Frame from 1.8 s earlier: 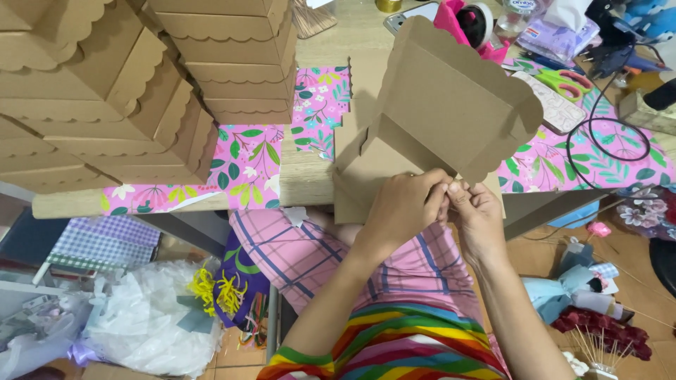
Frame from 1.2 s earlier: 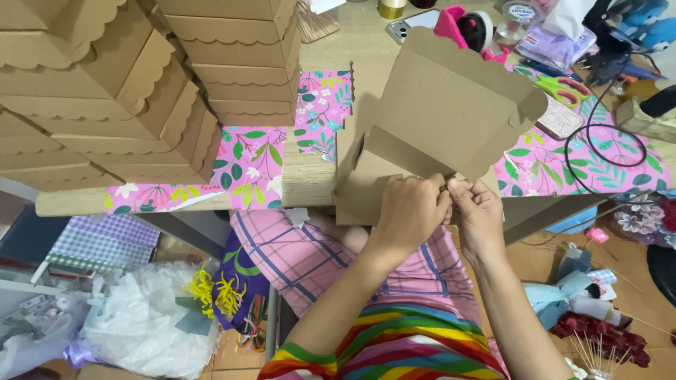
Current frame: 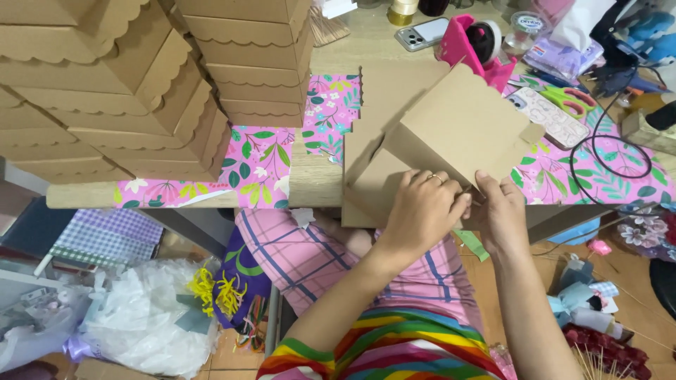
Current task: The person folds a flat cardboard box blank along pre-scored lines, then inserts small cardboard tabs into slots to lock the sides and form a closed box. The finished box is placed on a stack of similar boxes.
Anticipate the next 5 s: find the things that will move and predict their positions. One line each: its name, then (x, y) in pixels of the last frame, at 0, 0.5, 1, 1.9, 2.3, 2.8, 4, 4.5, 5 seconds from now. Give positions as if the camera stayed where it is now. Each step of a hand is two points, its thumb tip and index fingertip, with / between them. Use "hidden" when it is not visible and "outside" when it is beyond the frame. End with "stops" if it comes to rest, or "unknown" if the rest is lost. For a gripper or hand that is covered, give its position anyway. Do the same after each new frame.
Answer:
brown cardboard box with scalloped lid: (435, 156) (446, 147) (412, 161) (416, 171) (422, 155) (436, 150) (429, 154) stops
left hand: (465, 196)/(456, 198) (457, 193)/(476, 175) (403, 173)/(412, 175) (392, 207)/(402, 206) (407, 189)/(409, 189) (432, 192)/(439, 193) (444, 196)/(446, 190) (442, 197)/(446, 189) (441, 193)/(442, 187)
right hand: (482, 171)/(481, 177) (487, 129)/(482, 130) (418, 120)/(422, 125) (428, 116)/(429, 118) (511, 79)/(505, 67) (448, 202)/(459, 205) (462, 200)/(463, 199) (459, 196)/(461, 198) (451, 199)/(455, 199)

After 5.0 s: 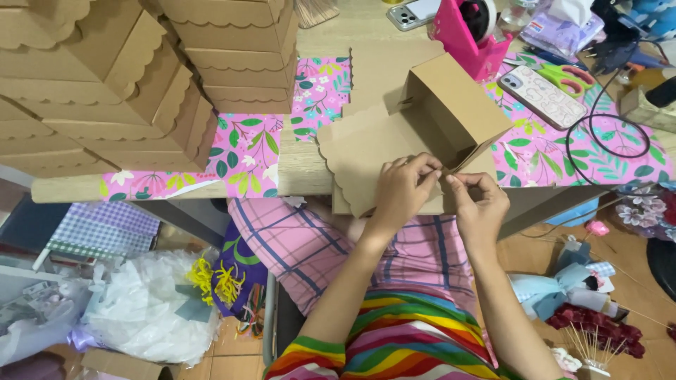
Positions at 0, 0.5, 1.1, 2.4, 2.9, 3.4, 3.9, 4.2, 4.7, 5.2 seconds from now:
left hand: (438, 174)/(439, 168) (436, 177)/(437, 169) (439, 175)/(438, 168) (442, 172)/(437, 174) (491, 215)/(469, 157) (343, 139)/(326, 112) (362, 168)/(359, 161) (379, 178)/(376, 173) (385, 203)/(380, 173) (380, 199)/(381, 172)
right hand: (448, 181)/(452, 181) (444, 184)/(447, 181) (448, 182)/(449, 178) (441, 174)/(459, 170) (467, 187)/(474, 166) (451, 208)/(446, 218) (448, 196)/(453, 184) (457, 194)/(451, 180) (439, 203)/(437, 187) (423, 227)/(440, 185)

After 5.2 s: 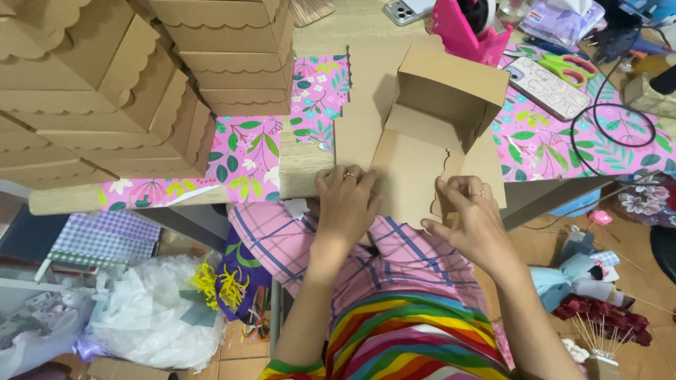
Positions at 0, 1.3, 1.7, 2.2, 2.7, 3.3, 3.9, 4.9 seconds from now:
brown cardboard box with scalloped lid: (429, 135) (424, 135) (426, 135) (426, 146) (432, 153) (441, 151) (443, 148) (443, 146)
left hand: (380, 200)/(379, 173) (360, 178)/(358, 165) (367, 191)/(368, 168) (383, 209)/(382, 189) (394, 219)/(389, 200) (411, 228)/(405, 205) (420, 230)/(424, 202) (420, 228)/(429, 210)
right hand: (424, 227)/(440, 184) (479, 199)/(485, 179) (476, 202)/(480, 192) (487, 203)/(500, 179) (506, 211)/(505, 187) (517, 203)/(522, 182) (523, 196)/(522, 180) (509, 198)/(535, 178)

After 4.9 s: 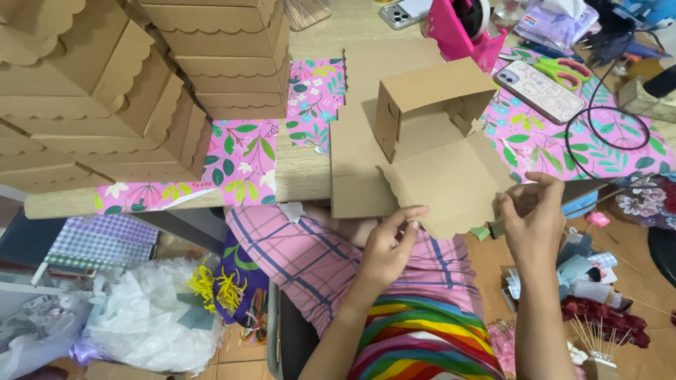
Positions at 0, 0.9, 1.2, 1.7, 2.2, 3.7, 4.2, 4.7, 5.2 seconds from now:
brown cardboard box with scalloped lid: (438, 146) (406, 137) (408, 136) (407, 131) (410, 134) (376, 131) (378, 125) (380, 126) (383, 127)
left hand: (417, 228)/(425, 210) (370, 214)/(368, 207) (382, 211)/(370, 209) (382, 209)/(369, 190) (368, 206)/(367, 190) (405, 214)/(404, 206) (403, 201)/(399, 199) (404, 202)/(402, 201) (405, 207)/(405, 203)
right hand: (505, 197)/(531, 177) (460, 208)/(466, 178) (456, 205)/(462, 192) (457, 198)/(468, 174) (466, 197)/(469, 181) (426, 197)/(428, 185) (418, 195)/(429, 177) (418, 198)/(430, 183) (418, 200)/(431, 184)

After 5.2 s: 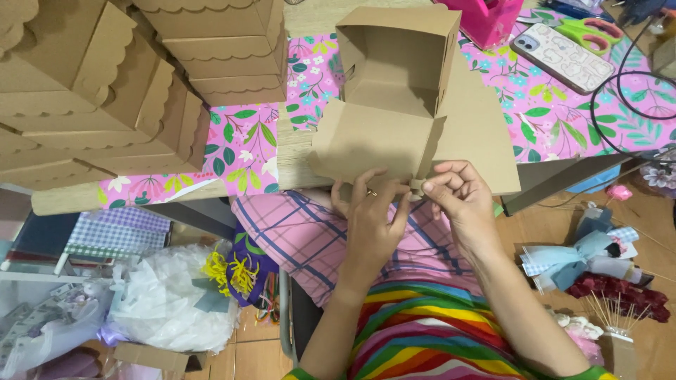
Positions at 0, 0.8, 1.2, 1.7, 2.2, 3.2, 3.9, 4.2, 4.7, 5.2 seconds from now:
brown cardboard box with scalloped lid: (386, 108) (387, 112) (389, 114) (390, 122) (393, 124) (440, 133) (418, 170) (388, 172) (376, 156) (373, 150)
left hand: (410, 194)/(410, 190) (413, 199)/(411, 195) (420, 200)/(416, 201) (424, 203)/(420, 207) (428, 207)/(418, 200) (384, 215)/(381, 183) (450, 252)/(452, 231) (449, 233)/(447, 219) (451, 199)/(446, 179) (440, 184)/(437, 184)
right hand: (424, 185)/(439, 168) (423, 190)/(433, 173) (431, 195)/(429, 196) (426, 195)/(426, 199) (431, 192)/(436, 209) (516, 177)/(521, 174) (482, 150)/(480, 139) (468, 151)/(470, 128) (493, 188)/(487, 178) (458, 202)/(451, 209)

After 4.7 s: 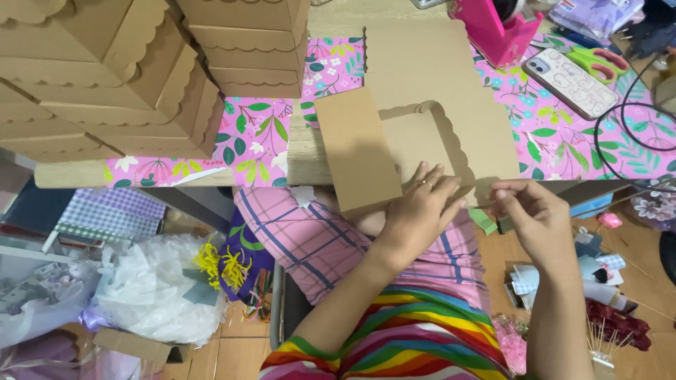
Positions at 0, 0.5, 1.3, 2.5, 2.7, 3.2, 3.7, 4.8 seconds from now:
brown cardboard box with scalloped lid: (389, 156) (386, 150) (390, 149) (389, 151) (387, 153) (390, 155) (394, 160) (384, 172)
left hand: (460, 204)/(457, 183) (450, 188)/(447, 188) (458, 184)/(452, 186) (469, 189)/(474, 185) (474, 191)/(478, 187) (480, 199)/(482, 196) (473, 195)/(472, 195) (469, 201)/(475, 196)
right hand: (502, 196)/(496, 186) (465, 207)/(457, 214) (465, 202)/(462, 201) (476, 204)/(473, 201) (480, 204)/(478, 201) (481, 205)/(480, 203) (474, 203)/(473, 206) (474, 196)/(472, 203)

